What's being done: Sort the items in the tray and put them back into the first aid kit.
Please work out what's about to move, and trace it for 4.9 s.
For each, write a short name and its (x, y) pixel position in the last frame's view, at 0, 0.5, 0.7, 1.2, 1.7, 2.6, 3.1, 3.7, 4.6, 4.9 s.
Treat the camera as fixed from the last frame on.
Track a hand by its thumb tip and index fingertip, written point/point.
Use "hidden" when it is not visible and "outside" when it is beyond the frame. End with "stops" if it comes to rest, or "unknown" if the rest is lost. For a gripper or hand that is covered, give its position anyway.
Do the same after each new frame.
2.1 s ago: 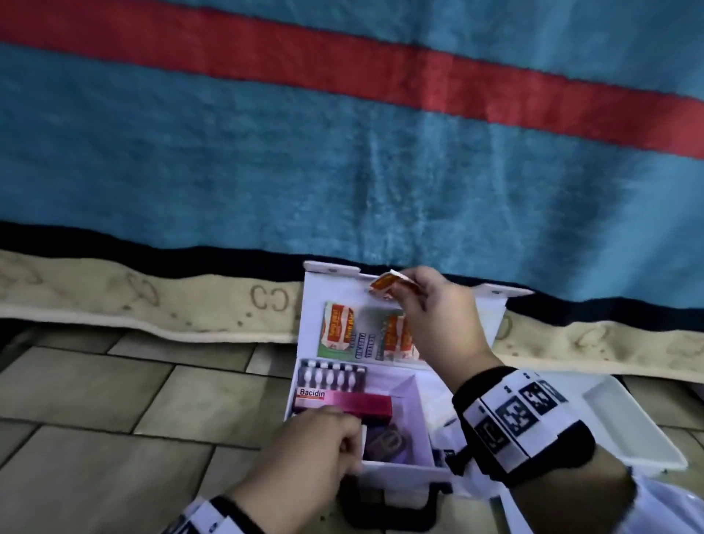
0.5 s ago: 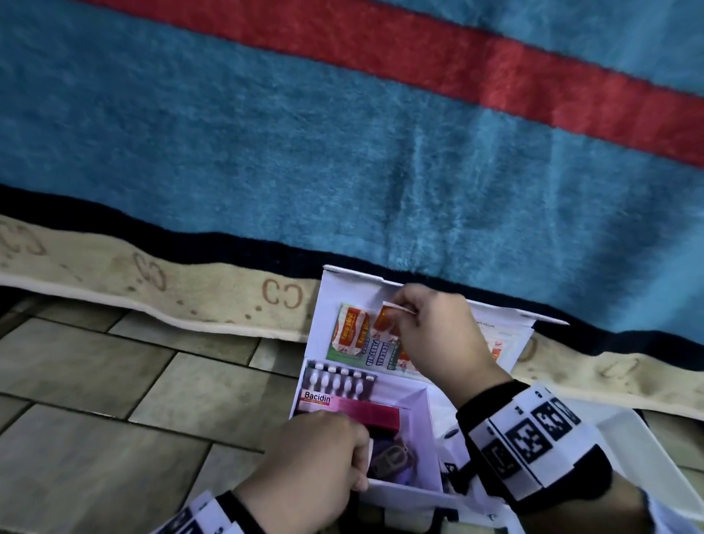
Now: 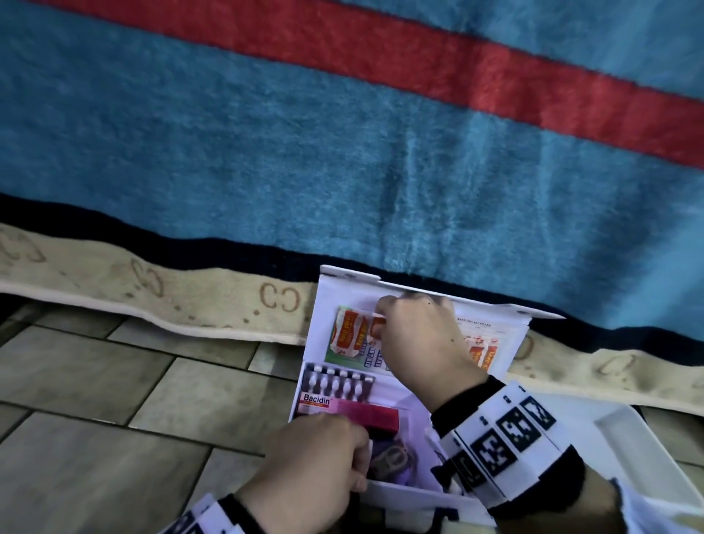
orange adhesive bandage: hidden hidden hidden hidden outside outside outside (540, 446) (462, 329) (469, 339)
left hand: (363, 470)/(364, 449) (363, 471)/(365, 451) (365, 470)/(366, 451) (363, 465)/(365, 449) (433, 491)/(449, 492) (448, 503)/(465, 510) (451, 491)/(471, 505) (442, 491)/(462, 499) (392, 479)/(413, 482) (396, 480)/(413, 479)
right hand: (386, 322)/(377, 315) (385, 329)/(378, 316) (396, 326)/(383, 324) (397, 314)/(394, 293) outside outside outside (523, 449)/(537, 443) (459, 326)/(445, 316) (467, 329)/(444, 318)

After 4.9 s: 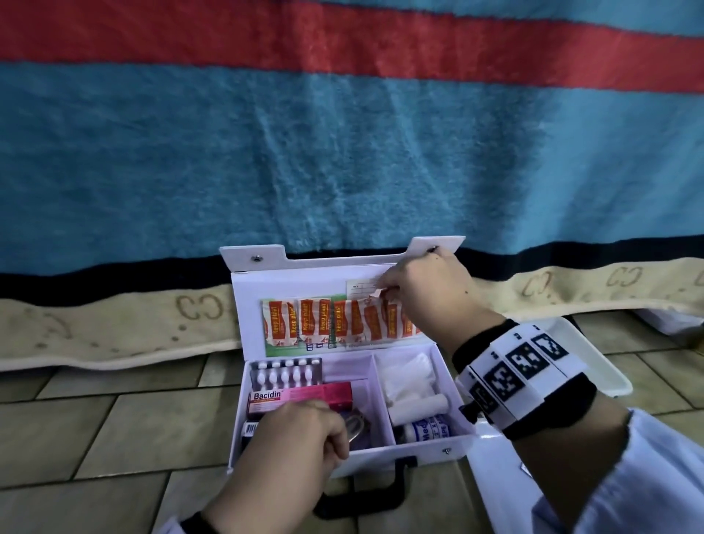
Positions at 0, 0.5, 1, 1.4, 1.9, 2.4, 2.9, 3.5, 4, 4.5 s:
orange adhesive bandage: hidden hidden hidden hidden (622, 502) (610, 507) (594, 474) (458, 370) (379, 280) (347, 295)
left hand: (345, 447)/(362, 441) (350, 436)/(363, 432) (341, 437)/(359, 430) (316, 505)/(340, 480) (324, 465)/(342, 474) (332, 462)/(346, 472) (315, 485)/(345, 474) (327, 446)/(362, 440) (337, 433)/(358, 425) (344, 435)/(356, 426)
right hand: (389, 288)/(369, 284) (402, 284)/(378, 293) (398, 299)/(371, 296) (499, 318)/(478, 317) (633, 524)/(602, 466) (623, 501)/(598, 484) (572, 454)/(594, 472) (426, 384)/(461, 369) (387, 294)/(397, 269) (358, 290)/(364, 274)

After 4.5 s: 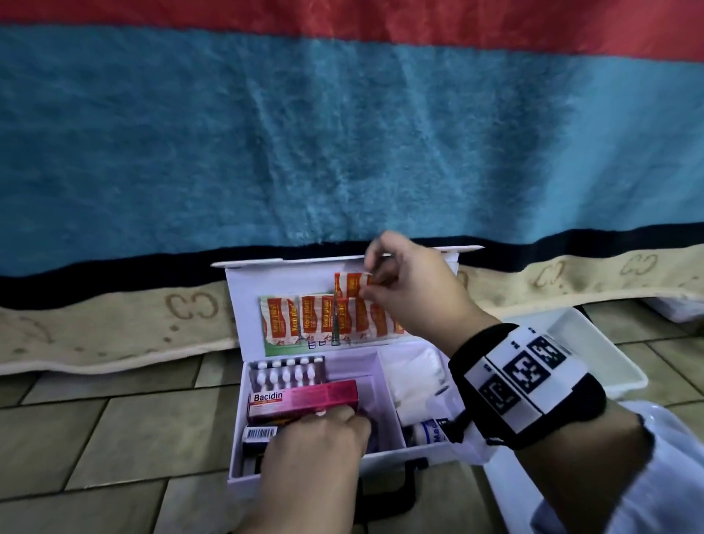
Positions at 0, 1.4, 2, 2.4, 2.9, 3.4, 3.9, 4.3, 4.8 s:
orange adhesive bandage: outside outside (651, 524) (649, 528) (449, 398) (387, 283) (372, 297) (375, 311) hidden
left hand: (352, 440)/(364, 428) (318, 529)/(349, 487) (346, 459)/(360, 469) (337, 474)/(355, 478) (347, 451)/(367, 453) (335, 439)/(361, 430) (340, 440)/(361, 433) (338, 439)/(363, 431) (337, 451)/(361, 436)
right hand: (363, 285)/(370, 268) (475, 344)/(448, 304) (646, 497)/(619, 482) (649, 512)/(639, 522) (439, 376)/(453, 381) (379, 275)/(379, 269) (371, 280)/(358, 275) (357, 298)/(361, 288) (395, 303)/(383, 281)

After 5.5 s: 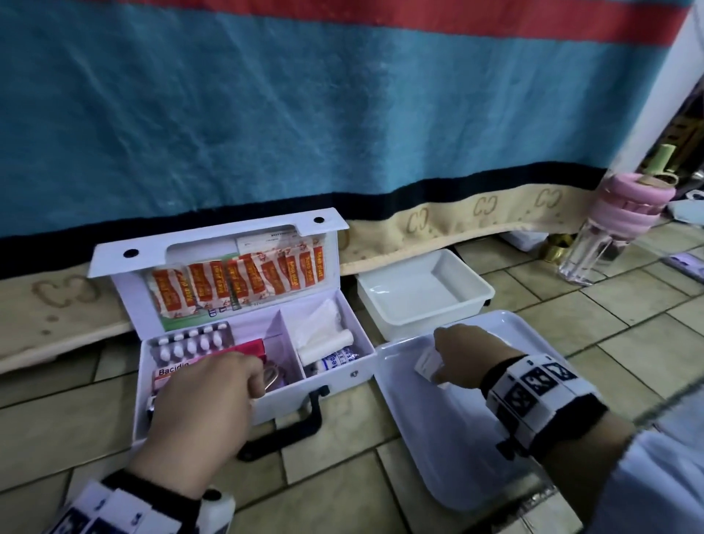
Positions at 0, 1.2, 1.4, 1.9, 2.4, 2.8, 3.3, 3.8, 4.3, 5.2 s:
white alcohol pad packet: (431, 364) (411, 333) (339, 299) (283, 248) (242, 245) (243, 241) (247, 256) (249, 264) (256, 268) (255, 281)
left hand: (245, 392)/(255, 400) (239, 390)/(266, 385) (239, 394)/(268, 384) (237, 392)/(263, 380) stops
right hand: (435, 377)/(441, 354) (414, 334)/(419, 338) (336, 311)/(334, 307) (280, 255)/(276, 237) (245, 240)/(243, 241) (246, 237)/(243, 236) (247, 245)/(249, 248) (258, 247)/(244, 250) (246, 247)/(238, 252) (254, 254)/(232, 255)

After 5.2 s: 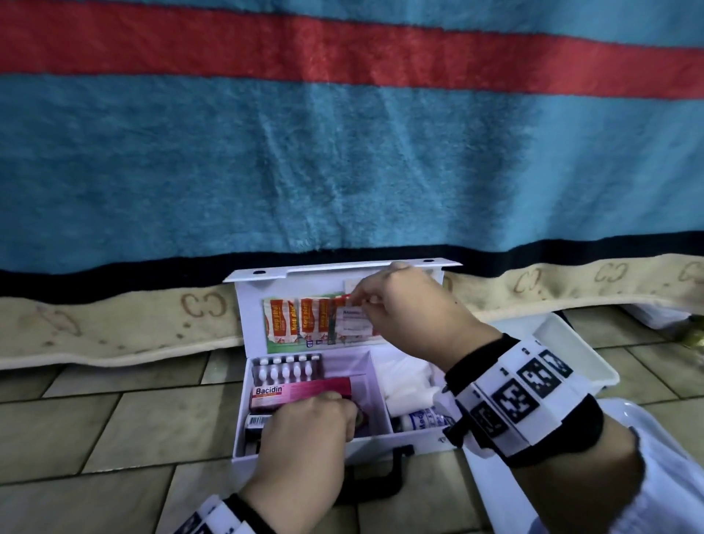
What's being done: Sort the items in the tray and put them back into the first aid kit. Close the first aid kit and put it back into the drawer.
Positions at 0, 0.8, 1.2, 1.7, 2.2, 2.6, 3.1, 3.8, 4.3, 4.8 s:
white alcohol pad packet: hidden (611, 443) (610, 448) (485, 384) (382, 270) (374, 278) (368, 285) (390, 305) (385, 318) (391, 322)
left hand: (334, 427)/(351, 424) (333, 431)/(346, 445) (337, 432)/(346, 445) (339, 435)/(354, 440) (328, 431)/(351, 418) (335, 425)/(357, 418) (333, 423)/(359, 417) (332, 428)/(358, 418) (329, 428)/(359, 414) (315, 389)/(301, 334)
right hand: (363, 298)/(342, 295) (624, 444)/(633, 429) (606, 450)/(634, 460) (479, 378)/(501, 392) (381, 267)/(383, 270) (377, 272)/(377, 274) (370, 276)/(364, 282) (404, 289)/(387, 293) (390, 297)/(375, 303) (426, 280)/(424, 276)

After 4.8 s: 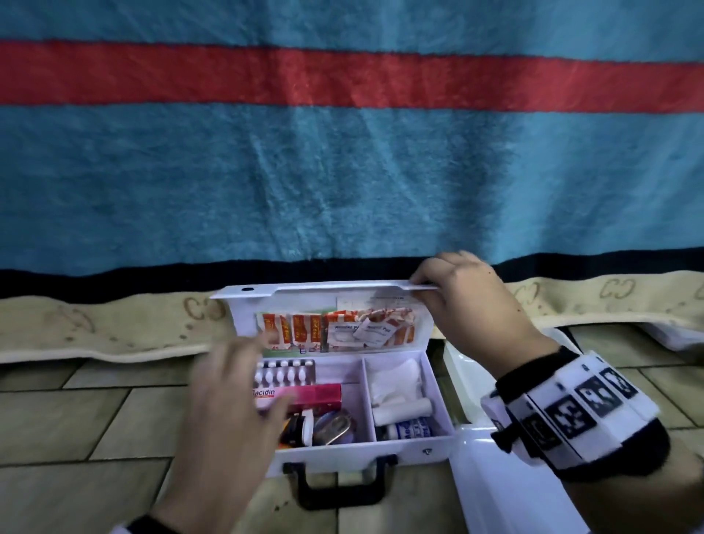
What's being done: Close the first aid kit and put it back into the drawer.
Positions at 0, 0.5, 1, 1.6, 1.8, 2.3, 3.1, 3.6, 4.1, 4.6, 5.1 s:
white first aid kit case: (339, 369) (341, 411) (340, 412) (340, 409) (337, 409) (316, 411) stops
white plastic container: (484, 380) (484, 380) (484, 380) (484, 380) (484, 380) (484, 380) (554, 346) (550, 374) (532, 379) (534, 378) (539, 379)
clear plastic lid: hidden hidden hidden hidden hidden hidden (548, 390) (621, 348) (537, 383) (537, 381) (531, 382)
left hand: (297, 392)/(286, 339) (253, 493)/(287, 451) (257, 470)/(278, 403) (258, 462)/(281, 404) (254, 464)/(278, 405) (516, 428)/(517, 428) (484, 346)/(518, 349) (494, 411)/(532, 425) (471, 374)/(454, 351) (470, 372)/(452, 366) (463, 371)/(451, 367)
right hand: (412, 291)/(411, 287) (444, 481)/(461, 490) (429, 461)/(407, 415) (435, 453)/(409, 420) (432, 456)/(409, 417) (653, 411)/(624, 411) (636, 387)/(648, 398) outside (578, 350)/(578, 351) (574, 339)/(579, 344) (568, 339)/(574, 349)

